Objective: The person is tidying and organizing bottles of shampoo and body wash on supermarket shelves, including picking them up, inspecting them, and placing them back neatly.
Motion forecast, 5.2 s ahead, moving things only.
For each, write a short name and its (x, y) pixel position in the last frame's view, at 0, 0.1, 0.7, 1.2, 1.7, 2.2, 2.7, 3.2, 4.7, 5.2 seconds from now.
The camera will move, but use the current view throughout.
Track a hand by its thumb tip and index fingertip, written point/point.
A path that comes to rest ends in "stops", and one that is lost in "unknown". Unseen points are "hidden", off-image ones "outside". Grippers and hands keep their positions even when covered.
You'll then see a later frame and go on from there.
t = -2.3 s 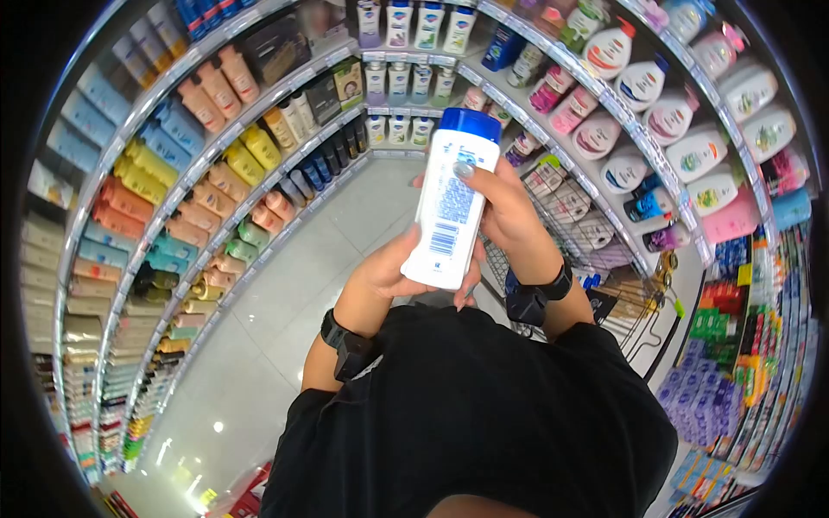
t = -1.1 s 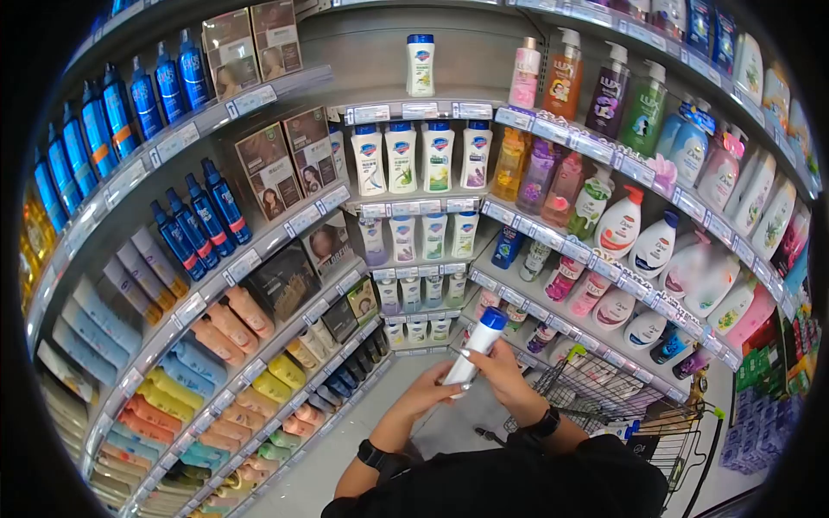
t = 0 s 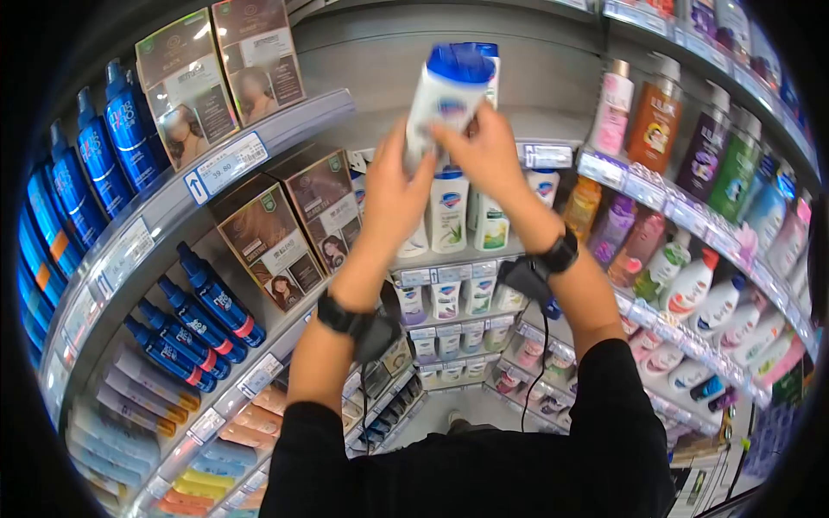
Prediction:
white blue-capped bottle with green leaf label: (446, 106) (423, 64) (396, 84) (397, 83) (391, 80) (392, 81) (394, 80) (397, 85) stops
left hand: (430, 155)/(412, 121) (425, 105)/(404, 88) (405, 108)/(382, 96) (405, 101)/(392, 98) (389, 109)/(386, 102) (385, 110)/(379, 101) (396, 112)/(386, 112) (396, 116)/(384, 116) (583, 500)/(586, 497) outside
right hand: (428, 128)/(438, 106) (409, 86)/(424, 72) (397, 103)/(402, 97) (395, 94)/(394, 93) (391, 86)/(387, 92) (387, 83)/(387, 90) (388, 78)/(389, 95) (391, 77)/(399, 95) (597, 499)/(598, 498) outside

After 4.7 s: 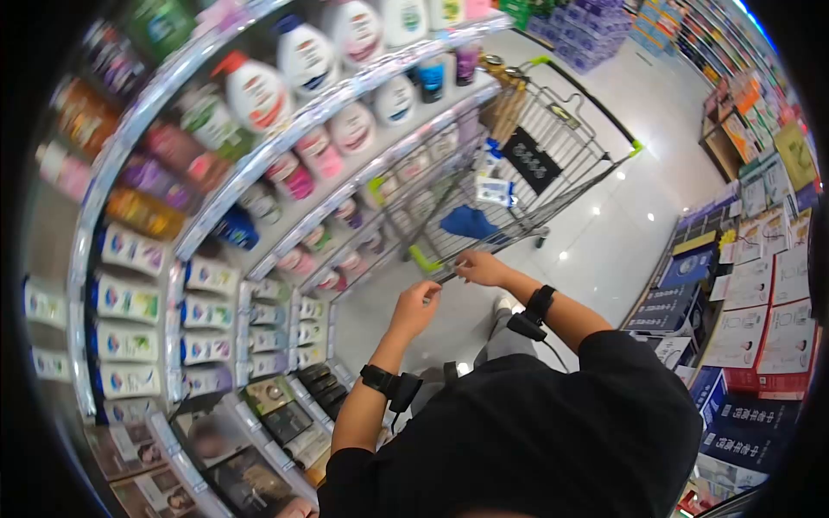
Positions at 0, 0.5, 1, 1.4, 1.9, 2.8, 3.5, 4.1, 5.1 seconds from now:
white blue-capped bottle with lemon label: (495, 188) (495, 188) (495, 188) (495, 188) (491, 188) (529, 126) (592, 213) (434, 429) outside
left hand: (437, 296)/(438, 289) (529, 221)/(534, 222) (479, 178)/(481, 186) (476, 159)/(473, 170) (482, 182)/(475, 185) (496, 119)/(494, 115) (599, 248)/(580, 229) (435, 461)/(448, 410) outside
right hand: (456, 270)/(459, 265) (566, 209)/(563, 211) (535, 167)/(533, 173) (508, 174)/(506, 182) (508, 185)/(504, 196) (549, 133)/(548, 126) (609, 182)/(575, 176) (449, 420)/(394, 392) outside

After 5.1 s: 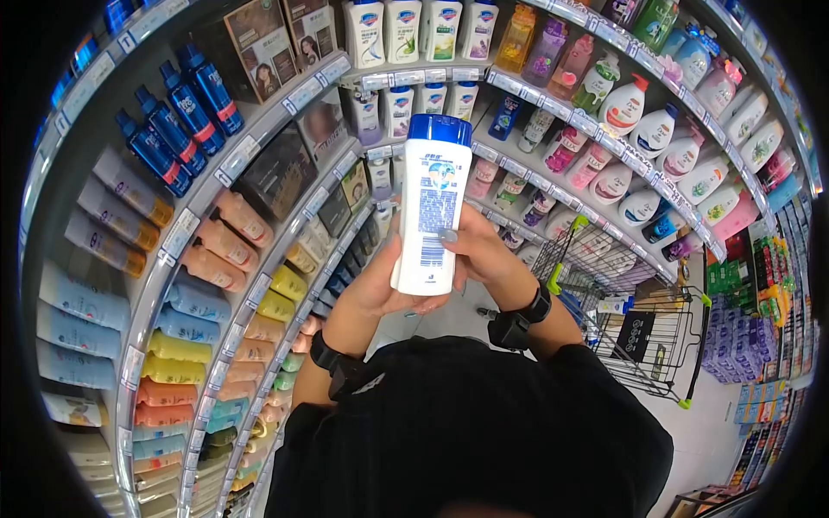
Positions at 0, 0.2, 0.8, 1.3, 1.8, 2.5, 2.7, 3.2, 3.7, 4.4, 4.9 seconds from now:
white blue-capped bottle with lemon label: (431, 205) (418, 209) (419, 221) (431, 199) (476, 102) outside outside stops
left hand: (383, 220)/(460, 231) (372, 225)/(447, 233) (381, 244)/(445, 253) (392, 208)/(423, 213) (446, 97)/(466, 106) outside outside outside outside outside outside
right hand: (436, 234)/(408, 198) (423, 240)/(398, 203) (433, 223)/(407, 198) (422, 199)/(421, 163) (467, 105)/(477, 79) outside outside outside outside outside outside

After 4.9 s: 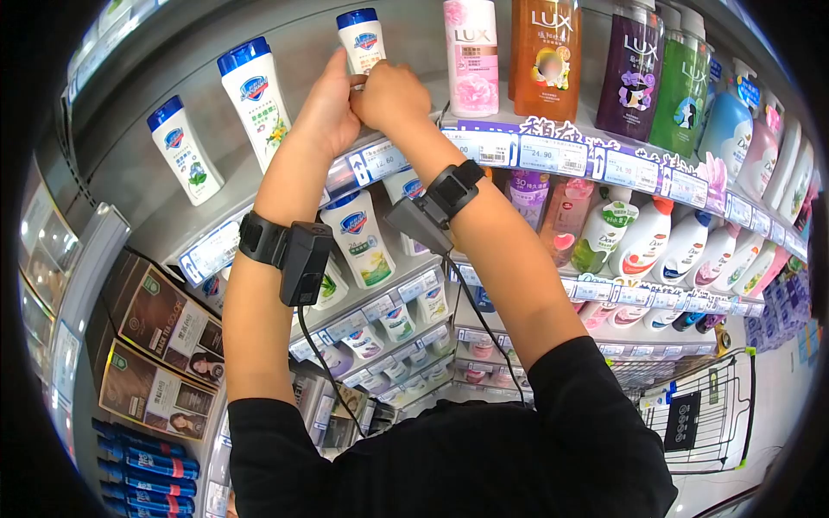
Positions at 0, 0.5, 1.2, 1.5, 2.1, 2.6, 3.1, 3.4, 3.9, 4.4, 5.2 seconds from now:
pink LUX bottle with gold cap: (473, 54) (473, 54) (473, 54) (475, 40) (475, 7) (522, 358) (558, 517) outside (623, 447) (632, 446) (673, 478)
blue cleaning cloth: (610, 434) (610, 434) (610, 434) (610, 434) (610, 434) (610, 434) (610, 434) (610, 434) (610, 434) (608, 429) (695, 470)
left hand: (342, 51)/(377, 73) (343, 50)/(376, 76) (417, 65)/(376, 35) (472, 87)/(435, 48) (483, 60)/(456, 23) (510, 392)/(502, 342) outside/(545, 508) outside/(581, 516) (620, 458)/(618, 443) (631, 456)/(625, 444) (667, 490)/(670, 471)
right hand: (356, 97)/(382, 79) (357, 104)/(380, 84) (496, 57)/(521, 32) (486, 77)/(509, 48) (495, 63)/(526, 15) (540, 414)/(561, 356) outside/(573, 517) outside (639, 419)/(632, 425) (610, 439)/(613, 438) (697, 489)/(690, 488)

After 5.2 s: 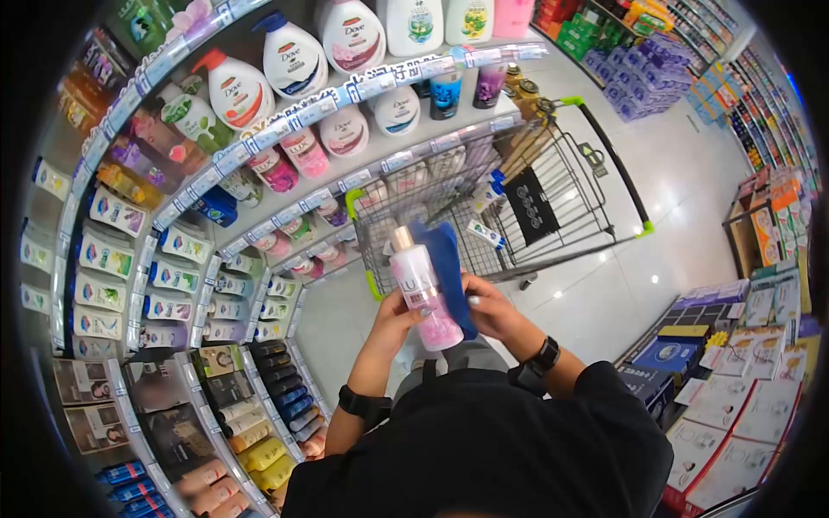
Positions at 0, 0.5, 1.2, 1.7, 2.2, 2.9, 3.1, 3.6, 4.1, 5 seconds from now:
pink LUX bottle with gold cap: (424, 291) (480, 356) (526, 345) (512, 325) (535, 333) (512, 329) (510, 327) (493, 315) (485, 309) (457, 298)
blue cleaning cloth: (446, 272) (479, 318) (573, 313) (545, 332) (557, 330) (513, 306) (538, 297) (546, 310) (504, 318) (498, 332)
left hand: (425, 312)/(425, 282) (481, 387)/(482, 358) (518, 374)/(522, 341) (508, 352)/(509, 318) (528, 369)/(527, 330) (484, 332)/(511, 325) (486, 330)/(509, 325) (478, 325)/(495, 308) (475, 319)/(488, 298) (434, 294)/(456, 279)
right hand: (472, 300)/(461, 301) (495, 348)/(490, 311) (557, 337)/(576, 329) (531, 364)/(553, 325) (564, 322)/(544, 308) (568, 265)/(534, 264) (568, 265)/(542, 272) (580, 271)/(560, 265) (515, 332)/(501, 300) (505, 347)/(499, 332)

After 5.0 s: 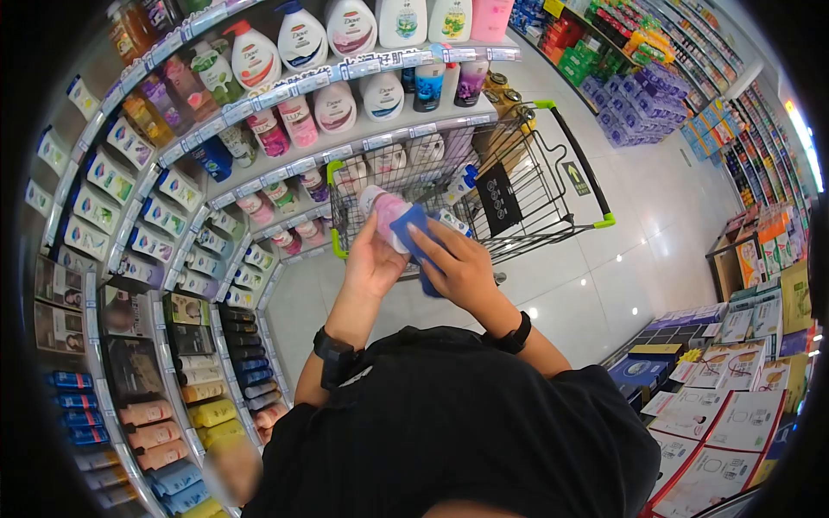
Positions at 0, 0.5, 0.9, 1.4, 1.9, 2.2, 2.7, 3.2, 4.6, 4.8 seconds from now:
pink LUX bottle with gold cap: (391, 218) (389, 220) (414, 218) (451, 243) (463, 245) (477, 240) (488, 236) (530, 248) (366, 193) (357, 224)
blue cleaning cloth: (417, 238) (428, 264) (435, 280) (419, 258) (431, 277) (447, 270) (450, 244) (526, 219) (292, 159) (307, 195)
left hand: (372, 211)/(394, 205) (369, 212)/(391, 208) (406, 227)/(412, 211) (443, 273)/(438, 239) (460, 264)/(454, 232) (461, 261)/(452, 240) (455, 235)/(454, 232) (527, 231)/(523, 221) (286, 164)/(287, 154) (300, 224)/(305, 217)
right hand: (427, 261)/(414, 230) (436, 257)/(430, 230) (447, 231)/(439, 218) (449, 243)/(447, 219) (463, 235)/(458, 223) (473, 234)/(470, 222) (484, 227)/(489, 208) (529, 233)/(528, 229) (358, 185)/(358, 182) (344, 218)/(356, 216)

